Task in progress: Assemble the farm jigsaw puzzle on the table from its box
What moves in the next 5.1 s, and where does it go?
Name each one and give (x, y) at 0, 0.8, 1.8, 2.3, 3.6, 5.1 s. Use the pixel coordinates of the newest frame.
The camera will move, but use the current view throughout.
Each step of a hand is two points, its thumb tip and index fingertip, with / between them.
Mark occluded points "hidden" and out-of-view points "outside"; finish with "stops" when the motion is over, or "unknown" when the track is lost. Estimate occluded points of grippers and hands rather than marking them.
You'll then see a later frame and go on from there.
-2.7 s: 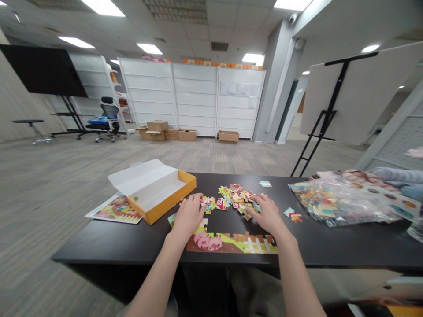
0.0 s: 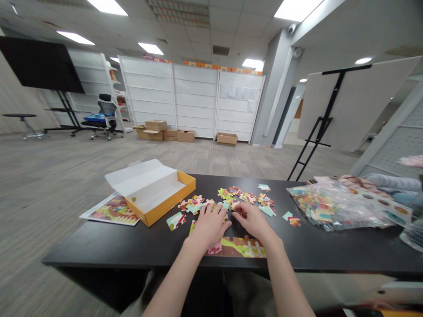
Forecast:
brown edge puzzle piece: hidden hidden (247, 197) (248, 196) (243, 194) (280, 240)
left hand: (230, 221)/(227, 211) (231, 222)/(228, 212) (231, 223)/(228, 213) (231, 222)/(228, 212) (241, 225)/(242, 216) (267, 257)/(273, 251)
right hand: (235, 213)/(235, 213) (240, 191)/(240, 189) (248, 190)/(247, 189) (250, 203)/(247, 195) (244, 194)/(243, 190) (283, 247)/(281, 239)

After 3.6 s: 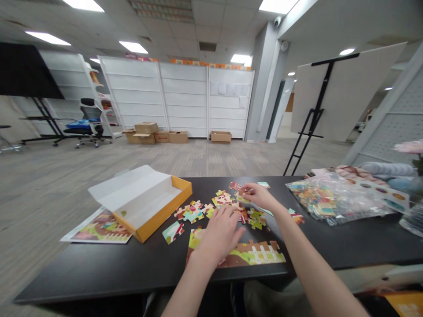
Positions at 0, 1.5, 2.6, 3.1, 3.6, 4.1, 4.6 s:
brown edge puzzle piece: (243, 195) (286, 241) (286, 242) (291, 245) stops
brown and pale pink puzzle piece: hidden hidden hidden hidden (228, 199) (224, 198) (240, 213)
left hand: (244, 231)/(244, 220) (275, 263)/(280, 255) (274, 262)/(281, 252) (273, 263)/(280, 255) (232, 228)/(237, 230) (215, 218)/(219, 217) (231, 214)/(232, 205)
right hand: (244, 196)/(242, 191) (289, 249)/(287, 240) (285, 248)/(280, 236) (274, 225)/(274, 224) (230, 202)/(228, 199) (232, 200)/(229, 194) (244, 209)/(245, 201)

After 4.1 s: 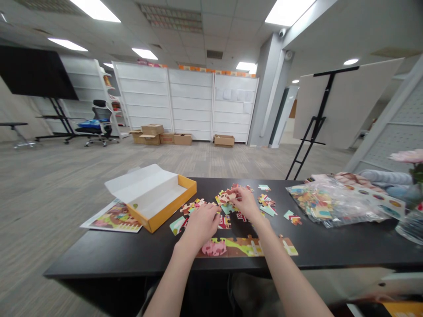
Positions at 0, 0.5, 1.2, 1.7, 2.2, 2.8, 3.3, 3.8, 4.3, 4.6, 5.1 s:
brown and pale pink puzzle piece: (226, 197) (240, 210) (269, 226) (263, 227) stops
pale pink spotted puzzle piece: hidden hidden hidden hidden hidden hidden hidden hidden (240, 205) (252, 210) (272, 219)
left hand: (217, 213)/(221, 214) (232, 210)/(233, 202) (259, 236)/(264, 222) (262, 242)/(261, 236) (259, 240)/(260, 235) (259, 238)/(263, 234) (264, 244)/(265, 239) (247, 228)/(245, 228) (242, 226)/(241, 225) (243, 219)/(242, 206) (264, 232)/(267, 231)
right hand: (233, 199)/(230, 194) (244, 206)/(246, 200) (269, 222)/(269, 218) (264, 226)/(263, 222) (263, 218)/(259, 216) (266, 220)/(258, 215) (265, 218)/(262, 216) (241, 203)/(243, 202) (242, 203)/(241, 202) (255, 209)/(253, 211) (268, 219)/(268, 219)

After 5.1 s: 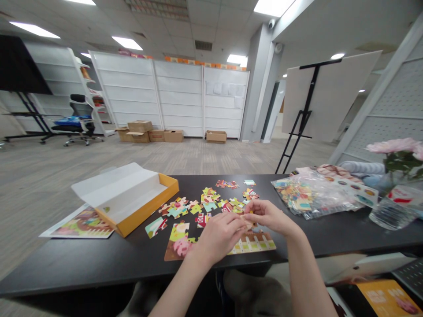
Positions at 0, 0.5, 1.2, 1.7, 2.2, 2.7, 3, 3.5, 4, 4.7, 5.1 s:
pale pink spotted puzzle piece: (249, 217) (259, 222) (259, 226) stops
green, pink and brown puzzle piece: hidden hidden hidden hidden hidden hidden hidden hidden (206, 194) (205, 197) (202, 203)
left hand: (243, 230)/(246, 229) (251, 258)/(251, 238) (250, 256)/(250, 239) (249, 256)/(251, 239) (249, 257)/(250, 241) (249, 257)/(248, 244) (247, 258)/(248, 245) (226, 245)/(226, 239) (199, 225)/(198, 224) (200, 227)/(199, 224) (199, 213)/(199, 211)
right hand: (246, 217)/(248, 216) (261, 224)/(260, 217) (253, 227)/(255, 224) (252, 217)/(255, 218) (280, 205)/(282, 205) (243, 204)/(243, 202) (236, 206)/(236, 204) (239, 203)/(236, 200) (237, 205)/(238, 207) (210, 201)/(207, 193) (207, 200)/(209, 199)

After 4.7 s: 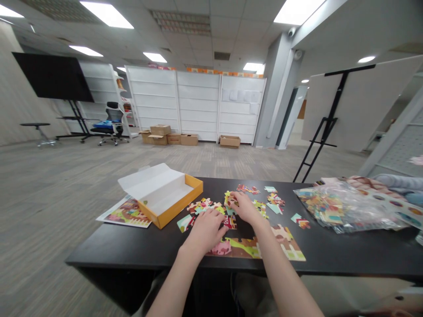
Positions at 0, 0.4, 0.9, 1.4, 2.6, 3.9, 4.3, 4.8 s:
green, pink and brown puzzle piece: (230, 199) (234, 203) (245, 212) (259, 214) (278, 222) stops
left hand: (226, 227)/(224, 224) (226, 214)/(225, 212) (239, 205)/(236, 204) (254, 209)/(247, 207) (272, 259)/(273, 245) stops
right hand: (232, 203)/(230, 196) (235, 202)/(235, 201) (249, 216)/(252, 221) (256, 211)/(252, 205) (276, 219)/(276, 217) (273, 219)/(275, 218) (274, 220)/(274, 218) (277, 221)/(276, 219)

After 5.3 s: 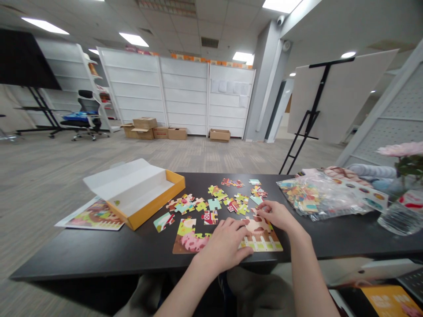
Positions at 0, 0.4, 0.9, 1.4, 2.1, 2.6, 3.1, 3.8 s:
red puzzle piece with white stripes: (233, 207) (233, 207) (233, 207) (233, 207) (233, 207) (235, 202) (228, 200) (226, 198)
left hand: (253, 253)/(253, 239) (252, 250)/(251, 238) (208, 218)/(209, 219) (207, 215)/(208, 212) (212, 224)/(213, 214) (210, 224)/(211, 214) (210, 225)/(211, 215) (211, 221)/(214, 215)
right hand: (258, 211)/(260, 212) (232, 198)/(233, 199) (224, 199)/(221, 195) (230, 196)/(228, 192) (237, 211)/(238, 207) (233, 204)/(237, 202) (226, 203)/(231, 201) (226, 199)/(225, 197)

